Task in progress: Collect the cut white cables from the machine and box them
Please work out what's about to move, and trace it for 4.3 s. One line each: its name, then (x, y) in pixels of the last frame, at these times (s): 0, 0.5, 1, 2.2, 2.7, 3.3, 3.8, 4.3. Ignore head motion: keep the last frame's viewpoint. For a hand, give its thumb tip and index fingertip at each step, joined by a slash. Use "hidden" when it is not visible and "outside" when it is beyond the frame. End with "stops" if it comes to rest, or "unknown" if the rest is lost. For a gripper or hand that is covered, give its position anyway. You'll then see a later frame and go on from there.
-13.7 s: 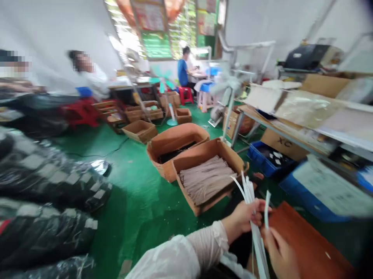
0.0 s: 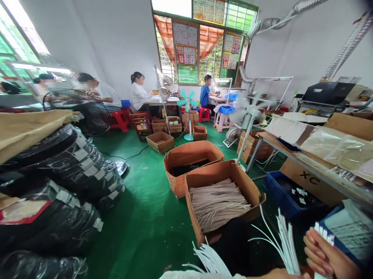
bundle of white cables: hidden hidden (258, 273) hidden (263, 233) (279, 263) outside outside
single white cable: hidden hidden hidden hidden (290, 214) (308, 264) hidden hidden

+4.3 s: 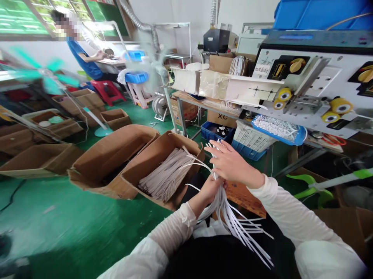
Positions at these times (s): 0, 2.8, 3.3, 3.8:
bundle of white cables: (223, 201) (242, 145) (227, 155) (205, 142)
left hand: (228, 176)/(224, 183) (243, 124)/(237, 130) (205, 133)/(207, 143) (181, 124)/(188, 132)

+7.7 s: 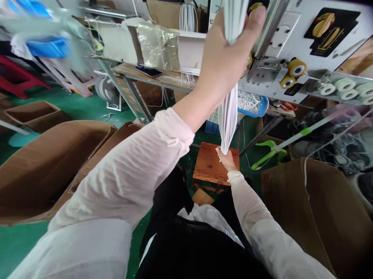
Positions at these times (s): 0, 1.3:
bundle of white cables: (230, 85) (181, 111)

